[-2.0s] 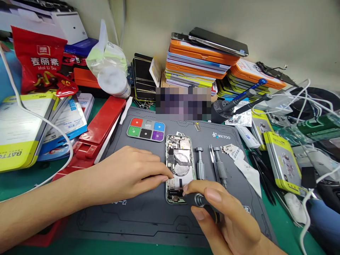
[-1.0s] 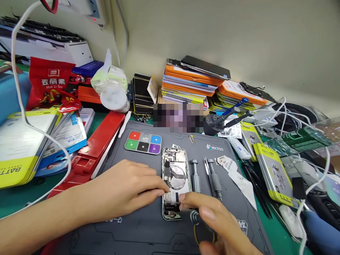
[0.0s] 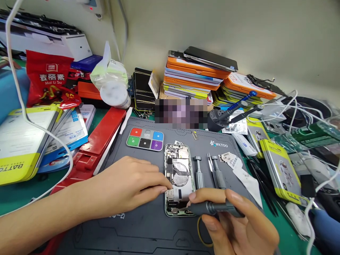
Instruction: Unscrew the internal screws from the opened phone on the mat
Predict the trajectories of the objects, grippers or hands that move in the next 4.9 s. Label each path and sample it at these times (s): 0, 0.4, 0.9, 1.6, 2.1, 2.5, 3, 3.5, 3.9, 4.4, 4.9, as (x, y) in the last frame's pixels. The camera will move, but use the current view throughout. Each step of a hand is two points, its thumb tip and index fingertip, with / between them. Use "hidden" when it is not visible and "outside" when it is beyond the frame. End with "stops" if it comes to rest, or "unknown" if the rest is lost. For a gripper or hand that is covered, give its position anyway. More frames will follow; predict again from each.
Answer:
gray precision screwdriver: (211, 208) (212, 195) (206, 191) (204, 201) (202, 203) (201, 207) (199, 216) (202, 210) (211, 218) (206, 224) (212, 205)
left hand: (164, 188)/(169, 191) (164, 187)/(169, 190) (163, 187)/(168, 188) (163, 187)/(168, 189) (164, 188)/(169, 189) (164, 188)/(169, 190) (164, 189)/(171, 191) (164, 188)/(171, 191) (168, 219)/(174, 214) (166, 213)/(167, 215) (168, 196)/(168, 205)
right hand: (206, 212)/(226, 190) (213, 200)/(227, 172) (208, 196)/(219, 165) (204, 208)/(215, 182) (203, 213)/(211, 183) (202, 213)/(212, 190) (199, 220)/(202, 203) (199, 214)/(210, 195) (201, 222)/(233, 207) (200, 229)/(223, 216) (210, 211)/(233, 185)

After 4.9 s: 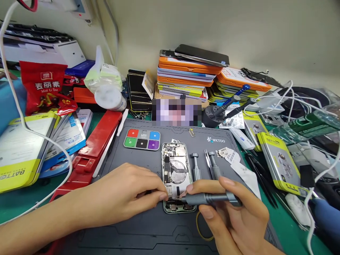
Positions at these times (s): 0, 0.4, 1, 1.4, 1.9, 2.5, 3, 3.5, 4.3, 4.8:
gray precision screwdriver: (206, 199) (205, 182) (204, 181) (201, 180) (199, 182) (199, 179) (198, 178) (197, 178) stops
left hand: (165, 193)/(165, 201) (159, 185)/(143, 194) (166, 194)/(174, 199) (167, 198)/(177, 199) (167, 202)/(175, 202) (166, 199)/(174, 195) (165, 196)/(177, 194) (166, 198)/(177, 199) (166, 201)/(174, 200) (165, 201)/(176, 202)
right hand: (206, 205)/(223, 178) (213, 185)/(221, 155) (213, 181)/(218, 155) (211, 180)/(214, 157) (208, 182)/(212, 163) (208, 177)/(210, 158) (207, 176)/(209, 157) (206, 176)/(207, 159) (203, 175)/(203, 157) (204, 173)/(204, 155)

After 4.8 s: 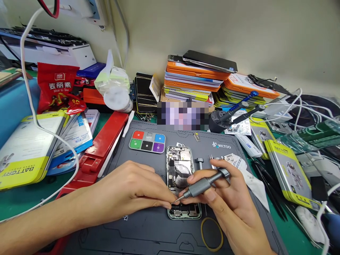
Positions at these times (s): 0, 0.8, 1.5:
left hand: (171, 206)/(181, 208) (171, 212)/(181, 212) (168, 183)/(163, 196)
right hand: (211, 180)/(211, 161) (211, 181)/(210, 161) (220, 187)/(224, 159)

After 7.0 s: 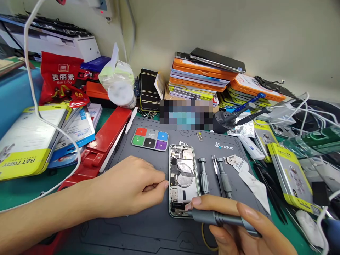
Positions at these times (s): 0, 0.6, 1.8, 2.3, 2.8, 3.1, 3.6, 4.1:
gray precision screwdriver: hidden (203, 220) (192, 227) (187, 230) (187, 225) (187, 222) (190, 221) (189, 228)

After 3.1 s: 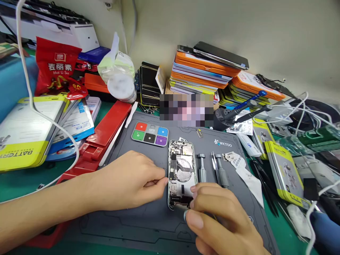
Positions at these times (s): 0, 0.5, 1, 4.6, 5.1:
right hand: (197, 230)/(181, 214) (207, 229)/(190, 213) (191, 235)/(183, 220) unknown

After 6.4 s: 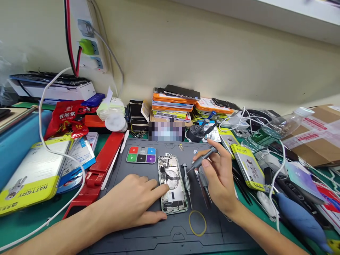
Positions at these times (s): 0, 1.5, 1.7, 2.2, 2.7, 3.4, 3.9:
gray precision screwdriver: (202, 160) (191, 164) (192, 163) (191, 169) (189, 176) (175, 186) hidden
left hand: (162, 215)/(165, 190) (160, 201)/(162, 182) (161, 197)/(163, 183) (154, 185)/(164, 185) (155, 183)/(163, 184) (153, 179)/(155, 184) (153, 179)/(154, 185)
right hand: (205, 159)/(207, 140) (188, 164)/(194, 144) (189, 164)/(194, 145) (191, 174)/(194, 153) (191, 183)/(195, 159) (176, 196)/(176, 172) (166, 197)/(161, 175)

